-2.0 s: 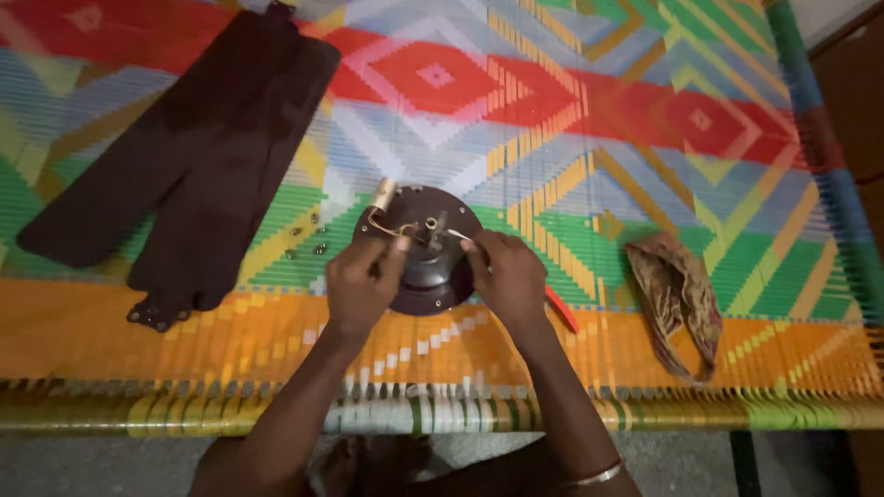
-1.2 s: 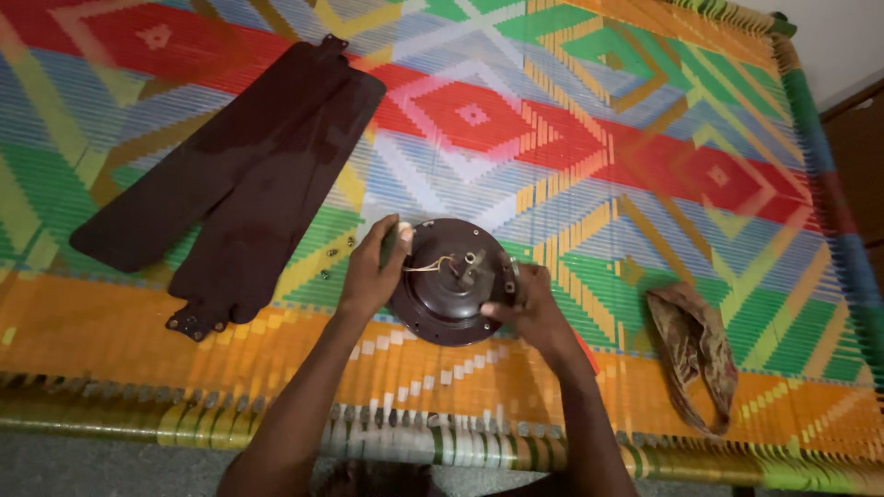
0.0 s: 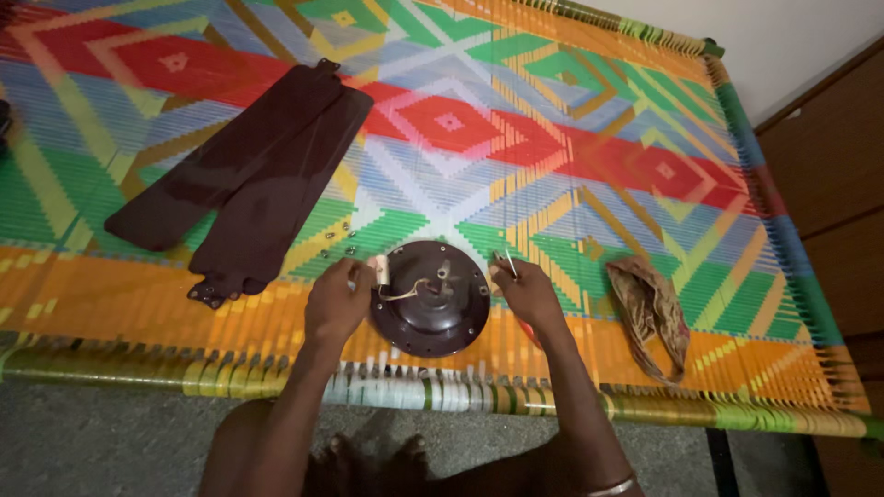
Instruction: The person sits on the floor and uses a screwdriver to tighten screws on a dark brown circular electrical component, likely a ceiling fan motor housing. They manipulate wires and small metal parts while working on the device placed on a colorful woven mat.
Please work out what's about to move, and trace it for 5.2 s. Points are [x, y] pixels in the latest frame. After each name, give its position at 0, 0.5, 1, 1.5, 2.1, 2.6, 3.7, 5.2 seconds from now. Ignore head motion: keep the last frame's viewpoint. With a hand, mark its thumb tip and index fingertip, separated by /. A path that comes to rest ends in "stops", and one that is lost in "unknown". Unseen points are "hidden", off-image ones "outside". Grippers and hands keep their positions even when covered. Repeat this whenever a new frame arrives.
black-handled screwdriver: [514, 272] [485, 288] [479, 281] [485, 278] [486, 283] [474, 289] [484, 287] [470, 306]
white cylindrical capacitor with wires: [380, 269] [386, 257] [405, 253] [421, 251] [428, 258] [430, 265] [437, 269] [437, 270]
left hand: [370, 265]/[362, 270] [391, 271]/[373, 267] [402, 268]/[392, 255] [413, 264]/[413, 246] [417, 270]/[422, 248] [419, 274]/[424, 252] [417, 270]/[417, 261] [424, 302]/[423, 291]
right hand: [492, 270]/[492, 267] [462, 284]/[460, 274] [459, 276]/[451, 267] [461, 273]/[461, 269] [464, 276]/[456, 276] [448, 284]/[445, 271] [462, 280]/[460, 280] [446, 305]/[450, 302]

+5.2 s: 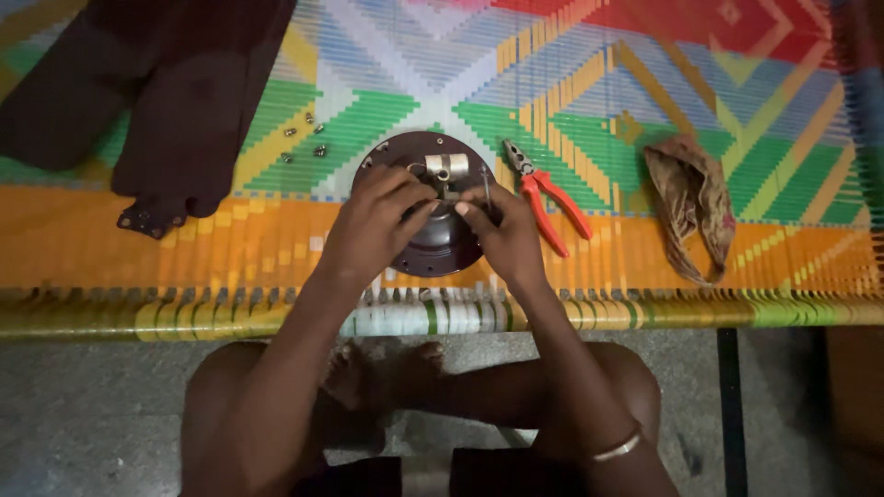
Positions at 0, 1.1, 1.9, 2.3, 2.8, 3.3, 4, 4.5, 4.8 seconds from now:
dark brown fan motor housing: [425, 204] [425, 204] [425, 204] [425, 204] [425, 204] [425, 204] [438, 184] [444, 254] [458, 268]
black-handled screwdriver: [489, 207] [514, 172] [511, 160] [513, 186] [500, 168] [485, 164] [512, 183] [521, 227] [538, 241]
white cylindrical capacitor with wires: [446, 164] [432, 139] [415, 139] [433, 132] [449, 129] [439, 124] [459, 192] stops
left hand: [431, 208]/[429, 194] [442, 187]/[433, 175] [444, 182]/[432, 184] [444, 181]/[436, 179] [449, 181]/[437, 180] [444, 189]/[436, 179] [377, 171]/[353, 166] [385, 240]/[351, 213] [411, 269]/[380, 235]
right hand: [458, 207]/[463, 203] [478, 184]/[487, 163] [502, 179]/[488, 138] [513, 197]/[499, 168] [499, 179]/[491, 160] [479, 182]/[470, 153] [490, 170]/[499, 166] [497, 216]/[490, 231] [508, 237]/[530, 238]

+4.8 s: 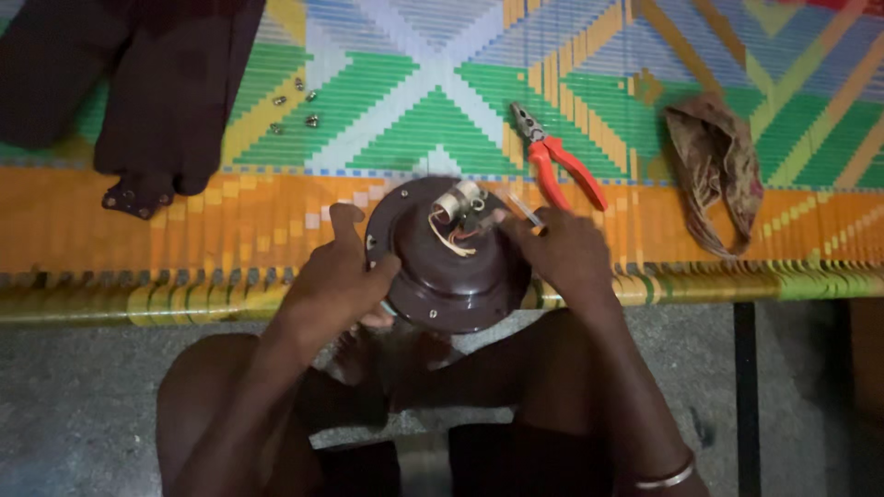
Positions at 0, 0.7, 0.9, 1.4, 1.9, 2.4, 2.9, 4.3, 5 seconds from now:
dark brown fan motor housing: [449, 254] [457, 231] [458, 230] [452, 230] [456, 227] [467, 228] [466, 227] [458, 229] [453, 232]
black-handled screwdriver: [536, 221] [535, 208] [528, 202] [527, 194] [528, 194] [521, 196] [522, 194] [547, 179] [532, 224]
white cylindrical capacitor with wires: [453, 202] [458, 190] [449, 189] [441, 196] [451, 188] [463, 182] [464, 179] [456, 183] [471, 196]
left hand: [397, 258]/[363, 221] [456, 226]/[460, 169] [456, 230]/[457, 187] [469, 231]/[449, 211] [465, 233]/[461, 218] [463, 236]/[461, 222] [452, 232]/[451, 219] [438, 198]/[433, 173] [449, 196]/[448, 171]
right hand: [504, 218]/[527, 217] [495, 207]/[487, 203] [494, 199]/[491, 195] [485, 190]/[478, 194] [494, 200]/[482, 180] [491, 215]/[483, 201] [487, 211]/[482, 199] [532, 188]/[526, 166] [553, 222]/[545, 230]

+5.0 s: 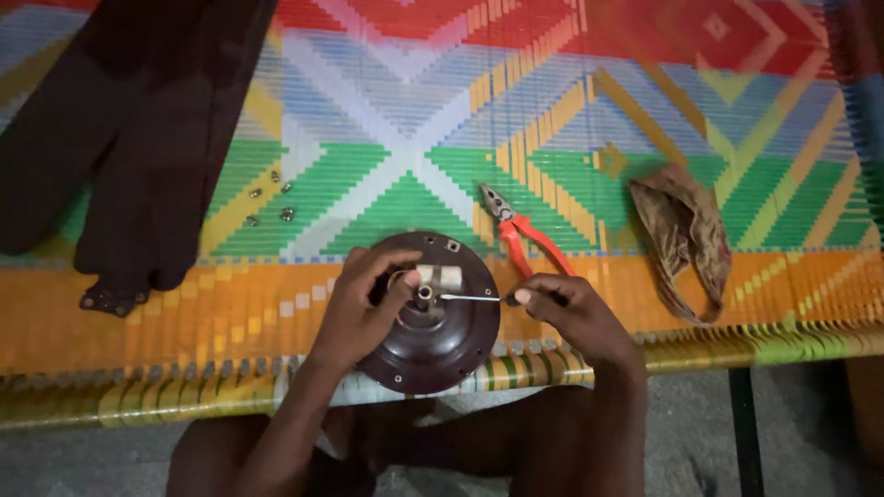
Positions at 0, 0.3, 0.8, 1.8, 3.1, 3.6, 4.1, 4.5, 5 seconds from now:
right hand: [519, 297]/[514, 303] [519, 299]/[514, 307] [518, 294]/[531, 322] [513, 293]/[526, 320] [503, 305]/[505, 294] [505, 305]/[520, 310] [499, 290]/[512, 295] [494, 297]/[501, 288] [487, 297]/[497, 283]

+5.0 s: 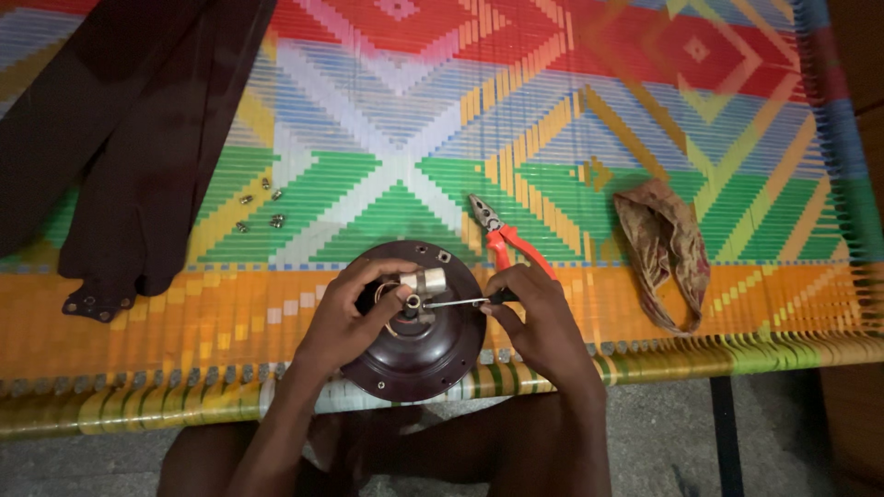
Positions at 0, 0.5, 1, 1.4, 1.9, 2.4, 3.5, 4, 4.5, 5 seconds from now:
black-handled screwdriver: [485, 300] [478, 300] [480, 294] [467, 290] [491, 309] [488, 307] [485, 312] [486, 308] [484, 306] [490, 301]
right hand: [480, 308]/[490, 294] [447, 305]/[441, 303] [434, 307]/[438, 320] [463, 305]/[466, 294] [520, 303]/[512, 310] [517, 299]/[512, 313] [513, 287]/[506, 289] [502, 301]/[504, 295] [498, 311]/[497, 306] [494, 315]/[499, 302]

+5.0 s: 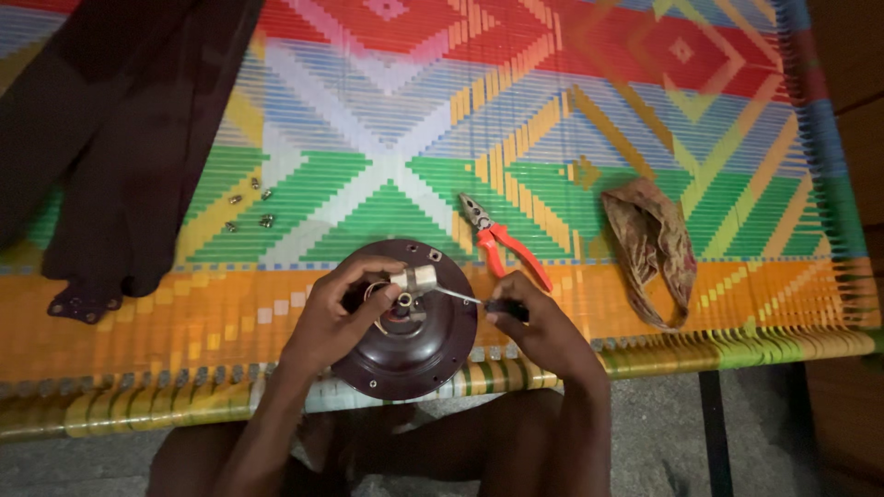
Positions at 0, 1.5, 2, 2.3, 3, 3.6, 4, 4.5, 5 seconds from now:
black-handled screwdriver: [482, 302] [450, 286] [450, 285] [446, 285] [444, 286] [442, 282] stops
right hand: [486, 316]/[491, 303] [423, 303]/[422, 303] [424, 307]/[419, 303] [419, 306]/[421, 305] [420, 306]/[418, 307] [421, 305]/[417, 302] [418, 304]/[415, 302] [418, 305]/[420, 308] [414, 306]/[411, 302]

